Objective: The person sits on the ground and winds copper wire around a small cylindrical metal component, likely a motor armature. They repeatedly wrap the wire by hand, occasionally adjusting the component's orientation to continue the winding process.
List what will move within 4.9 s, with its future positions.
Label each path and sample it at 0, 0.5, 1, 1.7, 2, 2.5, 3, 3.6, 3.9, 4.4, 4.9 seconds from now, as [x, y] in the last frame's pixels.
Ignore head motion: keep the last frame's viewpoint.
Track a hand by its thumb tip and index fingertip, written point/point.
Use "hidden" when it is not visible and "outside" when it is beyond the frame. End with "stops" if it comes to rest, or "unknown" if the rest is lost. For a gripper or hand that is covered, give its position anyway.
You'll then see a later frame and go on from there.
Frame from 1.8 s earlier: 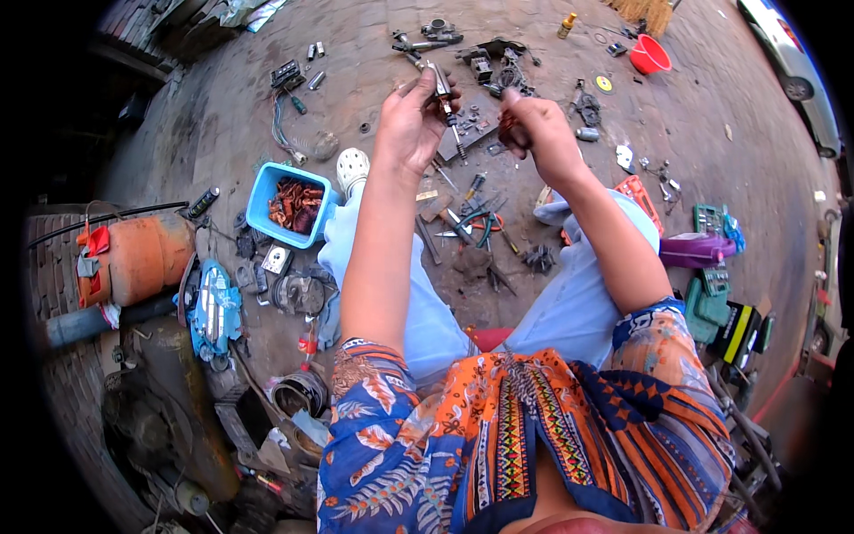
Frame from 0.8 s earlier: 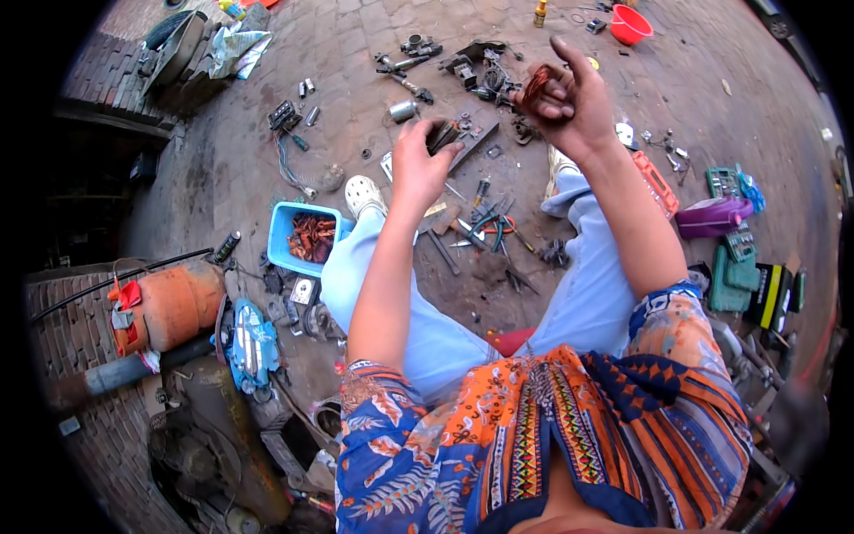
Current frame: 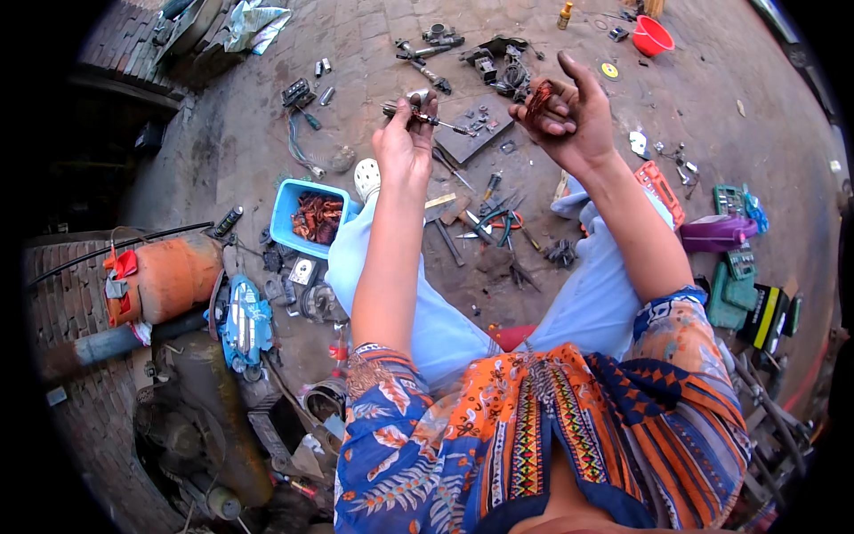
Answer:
cylindrical metal motor armature: [418, 116] [441, 110] [439, 129] [457, 132] [473, 127] [464, 128] [473, 116] [446, 118] [467, 113] [454, 122] [462, 115]
coil of copper wire: [539, 101] [563, 38] [516, 144] [530, 123] [550, 86] [539, 93] [545, 86] [551, 80] [555, 76] [520, 105] [486, 140]
left hand: [398, 99]/[408, 99] [433, 110]/[445, 102] [422, 119]/[446, 117] [467, 140]/[454, 121] [472, 141]/[468, 119] [464, 139]/[457, 115] [473, 121]/[461, 107] [447, 105]/[459, 105] [465, 111]/[477, 104] [472, 126]/[464, 119] [449, 107]/[465, 104]
right hand: [563, 57]/[541, 90] [593, 44]/[553, 22] [497, 162]/[523, 149] [555, 81]/[530, 120] [584, 58]/[580, 88] [564, 61]/[555, 85] [495, 125]/[500, 116] [492, 153]/[508, 163] [569, 55]/[573, 81] [557, 73]/[516, 81] [469, 160]/[490, 153]

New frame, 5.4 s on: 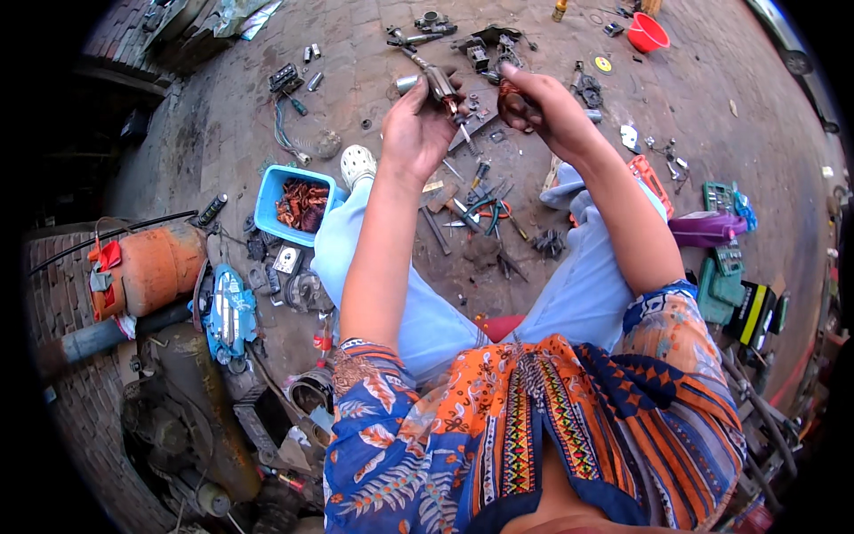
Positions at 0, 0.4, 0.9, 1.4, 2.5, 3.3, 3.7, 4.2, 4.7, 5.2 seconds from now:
cylindrical metal motor armature: [442, 89] [478, 96] [480, 93] [457, 111] [438, 93] [443, 115] [436, 94] [435, 119] [426, 112] [417, 105]
coil of copper wire: [507, 100] [521, 93] [525, 90] [521, 124] hidden [511, 121] [546, 44] [477, 144] [496, 116] [530, 89]
left hand: [422, 78]/[452, 75] [471, 87]/[485, 79] [471, 82]/[489, 79] [467, 124]/[458, 100] [433, 88]/[445, 79] [451, 128]/[434, 107] [447, 93]/[452, 87] [434, 103]/[453, 105] [436, 138]/[422, 125] [436, 101]/[439, 102]
right hand: [501, 73]/[513, 109] [532, 47]/[543, 83] [535, 45]/[547, 77] [505, 91]/[518, 125] [484, 108]/[497, 98] [502, 98]/[510, 131] [608, 37]/[537, 28] [455, 162]/[479, 154] [498, 81]/[502, 113] [526, 55]/[534, 91]

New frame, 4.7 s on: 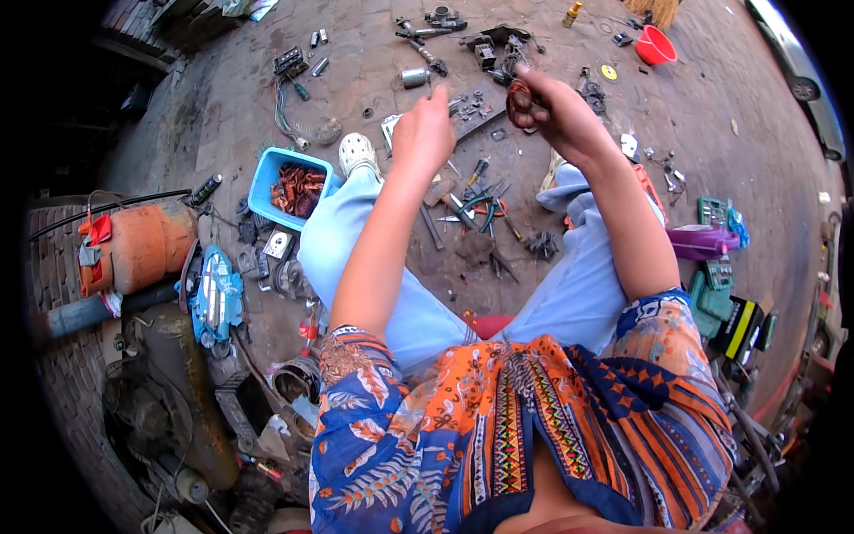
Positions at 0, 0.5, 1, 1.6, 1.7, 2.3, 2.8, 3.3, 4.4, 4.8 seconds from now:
cylindrical metal motor armature: [443, 93] [434, 85] [442, 107] [425, 92] [442, 100] [439, 112] [446, 120] [460, 122] [472, 105] [488, 108]
coil of copper wire: [516, 101] [550, 80] [524, 103] [505, 94] [536, 65] [489, 99] [495, 107] [508, 98] [497, 116] [507, 114]
left hand: [445, 123]/[433, 109] [455, 82]/[456, 85] [463, 103]/[457, 92] [455, 86]/[450, 85] [472, 98]/[466, 98] [468, 106]/[460, 99] [478, 114]/[473, 111] [484, 120]/[484, 104] [449, 84]/[482, 71] [485, 93]/[496, 74]
right hand: [522, 67]/[522, 99] [550, 47]/[553, 83] [529, 70]/[542, 113] [526, 79]/[501, 97] [560, 50]/[511, 60] [490, 127]/[487, 100] [512, 97]/[496, 110] [525, 83]/[512, 93] [488, 129]/[480, 132] [500, 126]/[494, 128]

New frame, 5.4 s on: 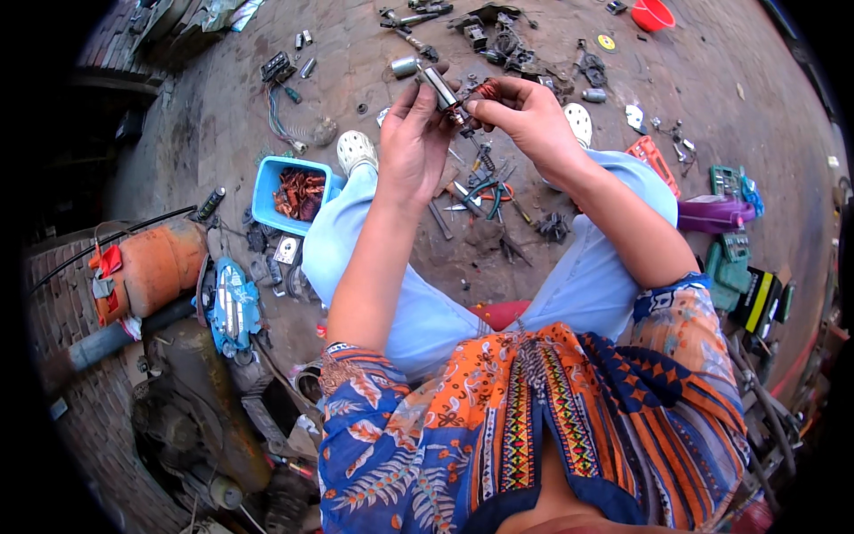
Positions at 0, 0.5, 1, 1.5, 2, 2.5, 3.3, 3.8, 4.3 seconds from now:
cylindrical metal motor armature: [443, 93] [447, 90] [443, 94] [424, 89] [438, 88] [433, 83] [427, 89] [427, 93] [436, 88]
coil of copper wire: [487, 91] [485, 95] [481, 97] [505, 72] [491, 84] [483, 102] [492, 99] [489, 105] [493, 106]
left hand: [425, 86]/[441, 70] [459, 96]/[446, 72] [449, 101]/[444, 78] [414, 86]/[427, 74] [417, 83]/[443, 72] [411, 84]/[433, 63] [410, 94]/[426, 64] [417, 96]/[426, 69] [420, 94]/[435, 70]
right hand: [475, 106]/[474, 105] [474, 116]/[479, 107] [471, 116]/[470, 104] [501, 85]/[496, 90] [484, 101]/[478, 100] [472, 108]/[475, 115] [469, 132]/[488, 116] [472, 136]/[490, 110] [474, 121]/[480, 133]

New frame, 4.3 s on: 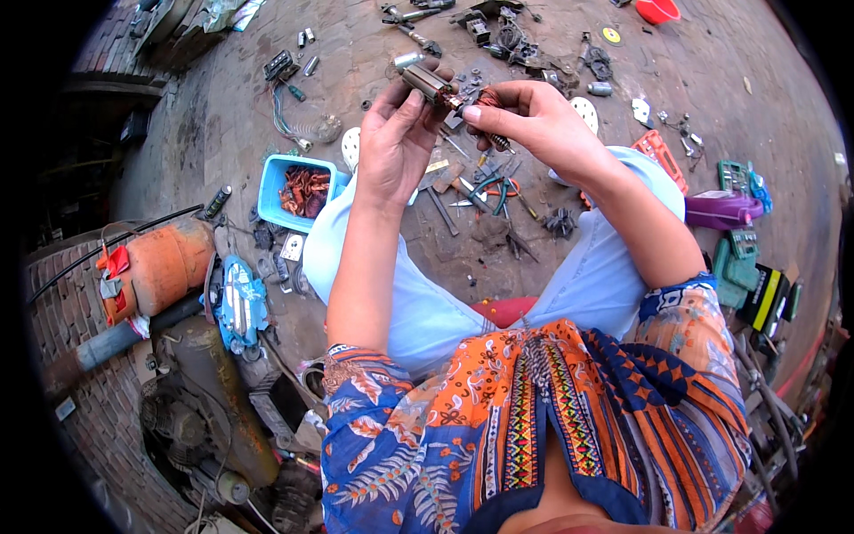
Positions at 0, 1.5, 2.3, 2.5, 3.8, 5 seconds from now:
cylindrical metal motor armature: [430, 84] [429, 101] [435, 105] [433, 108] [439, 102] [427, 91]
coil of copper wire: [487, 100] [468, 126] [470, 128] [467, 134] [482, 107] [482, 110]
left hand: [414, 90]/[429, 66] [440, 114]/[427, 85] [441, 114]/[430, 93] [436, 112]/[428, 96] [439, 110]/[432, 96] [415, 95]/[434, 81]
right hand: [468, 115]/[476, 128] [478, 100]/[475, 114] [478, 104]/[476, 119] [472, 111]/[472, 128] [465, 127]/[481, 133] [465, 139]/[484, 117]

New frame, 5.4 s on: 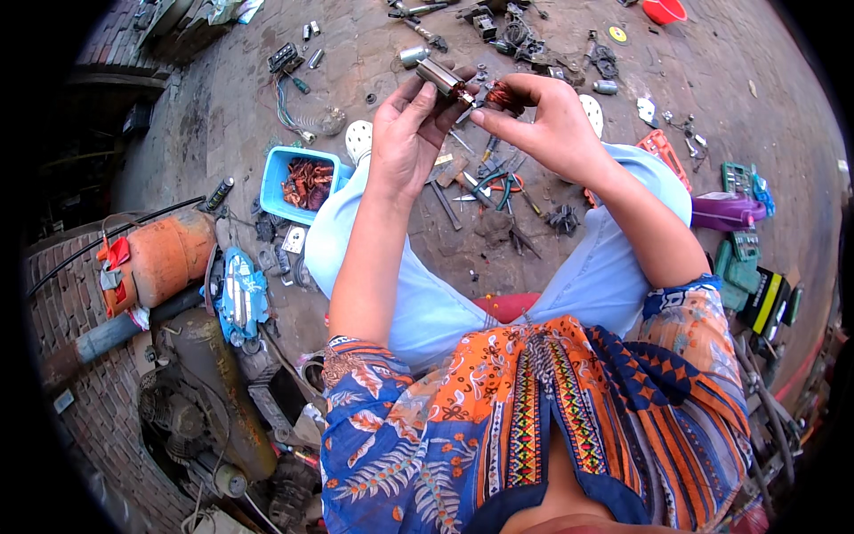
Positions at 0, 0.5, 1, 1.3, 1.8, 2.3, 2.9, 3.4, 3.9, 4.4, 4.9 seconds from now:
cylindrical metal motor armature: [442, 79] [445, 83] [444, 91] [436, 92] [434, 101] [441, 101] [450, 91] [453, 92] [459, 95] [478, 101] [473, 123]
coil of copper wire: [500, 96] [505, 90] [495, 114] [494, 113] [493, 127] [486, 114] [506, 93] [509, 98] [515, 104] [521, 106] [515, 116]
left hand: [430, 83]/[450, 66] [437, 80]/[461, 69] [437, 81]/[452, 82] [442, 89]/[432, 75] [450, 110]/[436, 82] [447, 111]/[437, 89] [457, 106]/[451, 83] [459, 104]/[457, 81] [460, 107]/[461, 86] [471, 113]/[473, 98] [470, 136]/[475, 116]
right hand: [480, 120]/[501, 104] [482, 111]/[496, 105] [492, 100]/[489, 115] [506, 89]/[504, 102] [500, 93]/[497, 101] [492, 102]/[495, 114] [500, 105]/[495, 115] [500, 118]/[504, 122] [510, 128]/[515, 122] [520, 129]/[525, 121] [516, 136]/[525, 118]

